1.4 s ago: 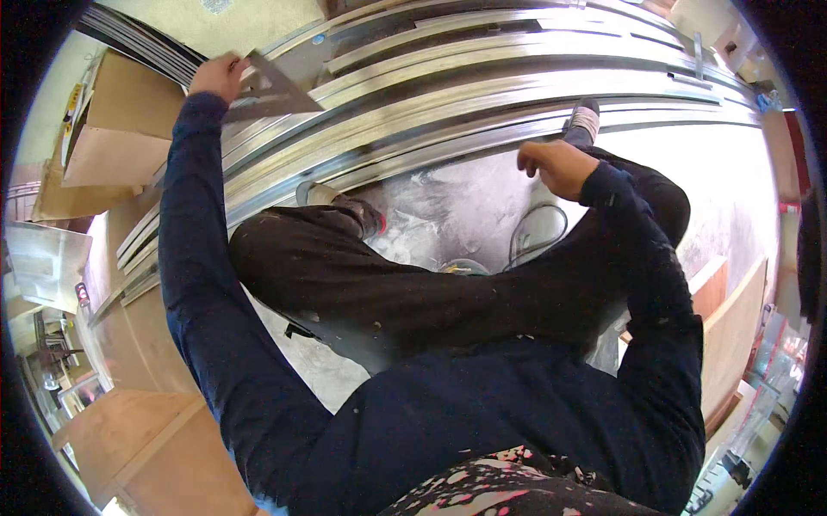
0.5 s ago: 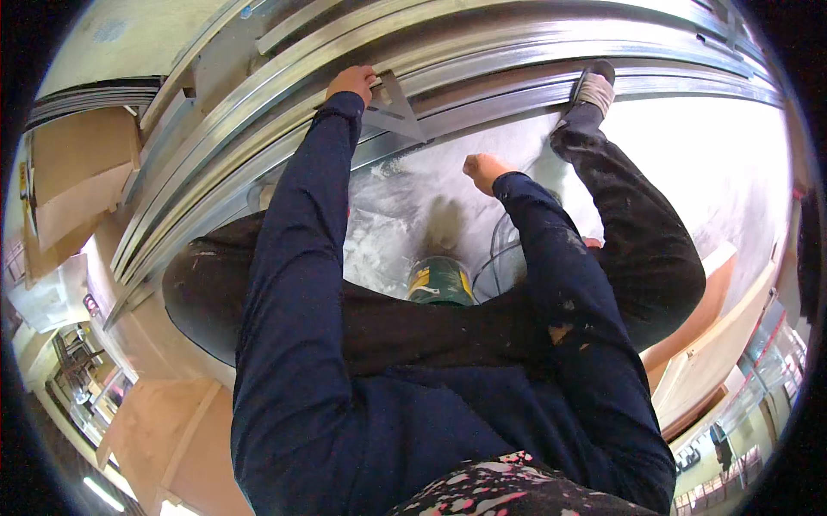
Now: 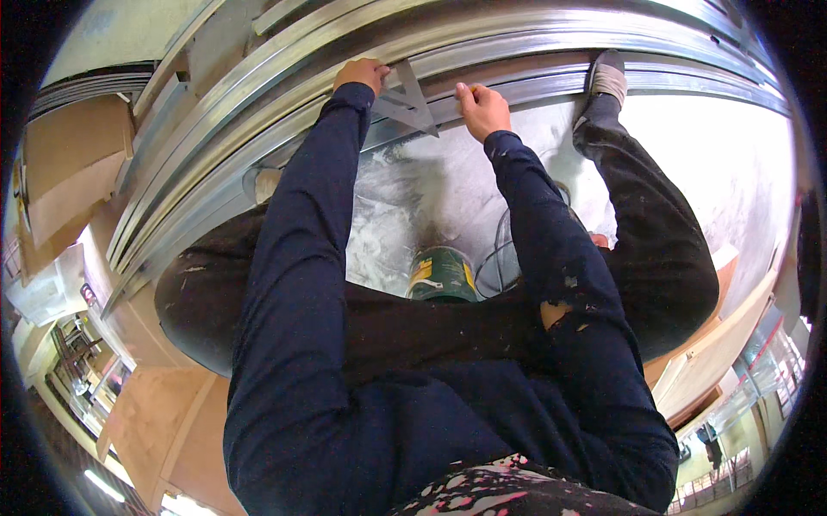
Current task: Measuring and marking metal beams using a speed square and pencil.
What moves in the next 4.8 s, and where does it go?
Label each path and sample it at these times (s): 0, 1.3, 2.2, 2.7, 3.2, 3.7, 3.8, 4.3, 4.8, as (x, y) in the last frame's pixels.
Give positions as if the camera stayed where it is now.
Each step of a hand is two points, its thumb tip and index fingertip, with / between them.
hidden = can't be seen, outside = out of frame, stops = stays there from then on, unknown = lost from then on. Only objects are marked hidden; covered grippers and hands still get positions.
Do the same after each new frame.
yellow pencil: hidden hidden (426, 104) (429, 105) (419, 89) stops
left hand: (387, 69)/(382, 67) (385, 76)/(379, 76) (385, 73)/(382, 72) (379, 72)/(376, 71) (377, 76)/(375, 74) (378, 74)/(376, 72) (378, 75)/(376, 73) stops
right hand: (457, 87)/(461, 97) (418, 88)/(419, 81) (439, 103)/(436, 101) (435, 114)/(429, 102) (424, 98)/(425, 87) (421, 97)/(422, 86) (421, 97)/(422, 86) (419, 99)/(420, 87) (415, 99)/(415, 90)

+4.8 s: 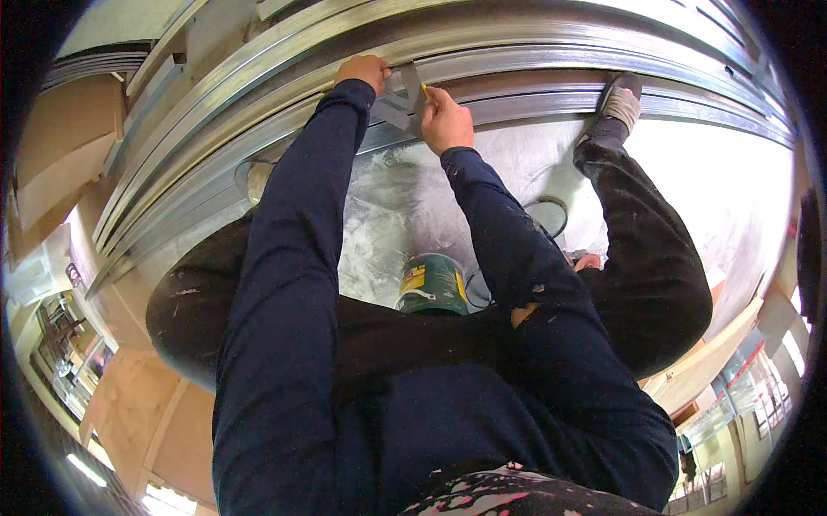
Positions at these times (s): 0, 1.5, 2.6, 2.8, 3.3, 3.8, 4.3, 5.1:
yellow pencil: (425, 90) (427, 91) (432, 113) (434, 108) (427, 92) (419, 67) (417, 75) (418, 97)
right hand: (427, 100)/(427, 90) (429, 99)/(431, 88) (437, 114)/(432, 110) (440, 114)/(439, 107) (433, 97)/(432, 89) (424, 77)/(420, 67) (425, 86)/(421, 76) (424, 103)/(423, 94)

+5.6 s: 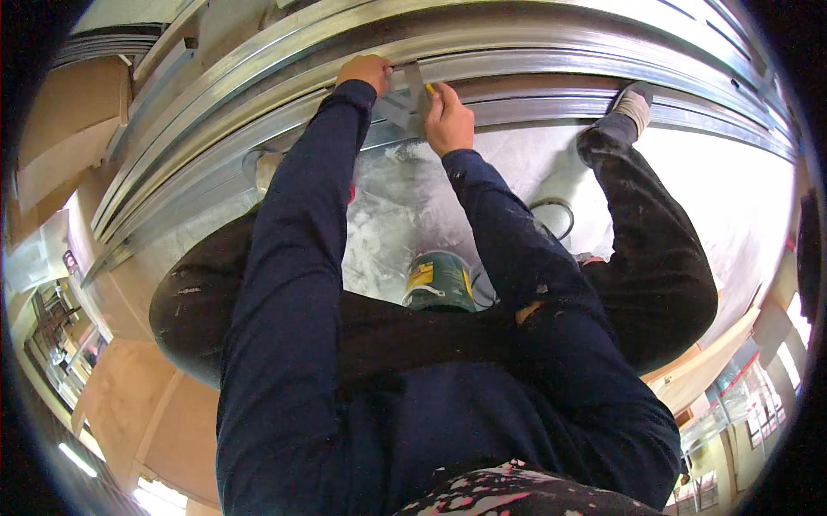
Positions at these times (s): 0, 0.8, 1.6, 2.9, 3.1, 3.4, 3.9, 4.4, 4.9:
yellow pencil: (429, 89) (428, 80) (441, 103) (424, 84) (422, 70) (421, 74) (431, 109) (440, 111) (427, 94)
right hand: (437, 95)/(437, 85) (434, 87)/(430, 77) (445, 111)/(442, 102) (430, 91)/(427, 79) (430, 80)/(426, 71) (428, 80)/(426, 73) (437, 110)/(435, 106) (442, 119)/(439, 112) (433, 104)/(430, 90)

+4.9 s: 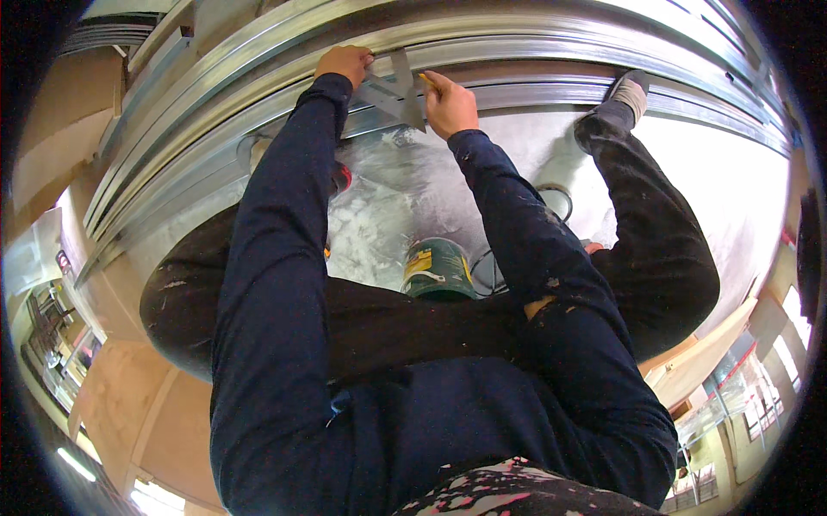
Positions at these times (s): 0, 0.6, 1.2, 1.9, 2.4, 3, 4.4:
gray metal speed square: (394, 90) (396, 89) (394, 92) (401, 90) (399, 84) (378, 94) (390, 96)
left hand: (372, 57)/(367, 57) (369, 59)/(371, 56) (367, 63)/(370, 59) (375, 59)/(376, 56) (384, 37)/(367, 16) (298, 27)/(298, 8) (355, 69)/(358, 63)
right hand: (430, 88)/(426, 75) (423, 80)/(421, 67) (425, 73)/(421, 67) (440, 114)/(441, 113) (496, 243)/(486, 227) (475, 203)/(469, 189) (438, 105)/(431, 91)

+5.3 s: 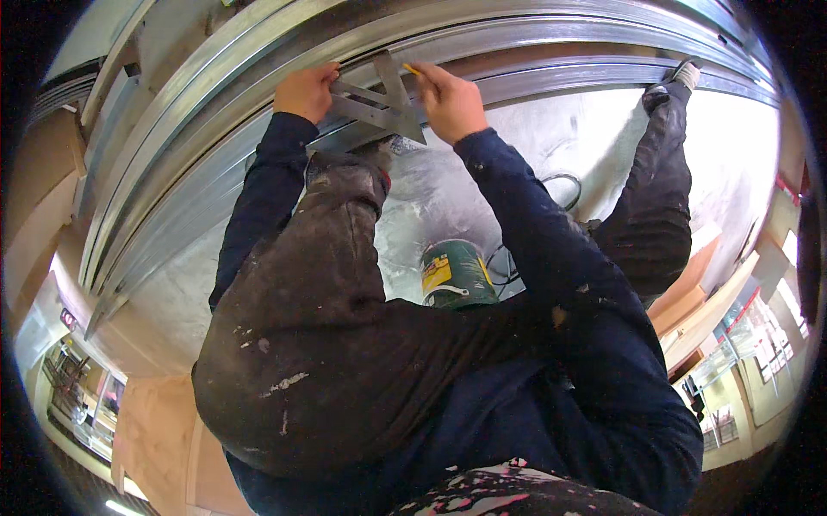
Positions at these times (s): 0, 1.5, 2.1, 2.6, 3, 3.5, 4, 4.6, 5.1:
yellow pencil: (412, 70) (432, 122) (402, 75) (416, 98) (386, 52) (430, 137) (428, 142) (409, 90) (403, 108)
right hand: (420, 82)/(412, 70) (444, 135)/(434, 125) (410, 85)/(404, 72) (424, 116)/(416, 97) (400, 65)/(393, 52) (448, 147)/(435, 137) (441, 150)/(431, 140) (420, 100)/(413, 87) (415, 107)/(407, 98)

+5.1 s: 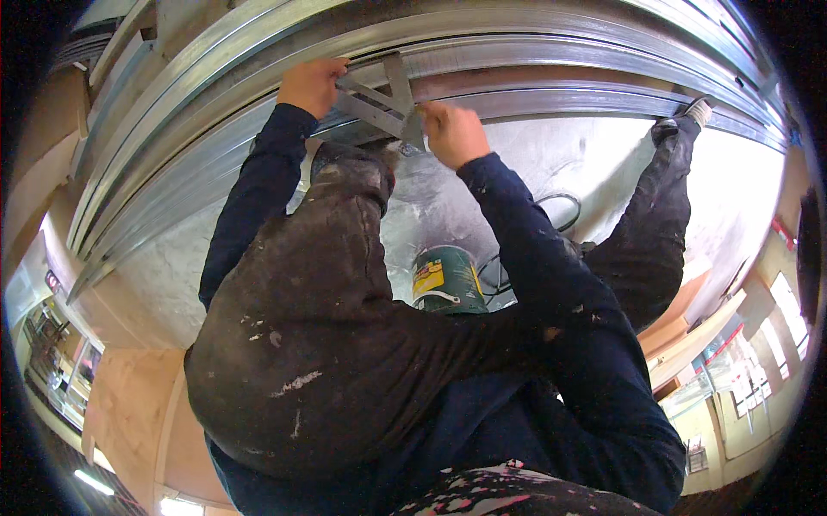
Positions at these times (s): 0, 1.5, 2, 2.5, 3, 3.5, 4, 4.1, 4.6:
yellow pencil: (420, 107) (439, 160) (437, 132) (408, 61) (407, 71) (425, 131) (419, 167) (419, 170) (426, 127)
right hand: (432, 108)/(425, 97) (452, 170)/(443, 161) (448, 142)/(439, 132) (422, 77)/(417, 66) (420, 82)/(415, 69) (434, 139)/(427, 131) (430, 174)/(420, 165) (429, 175)/(420, 167) (438, 138)/(428, 125)

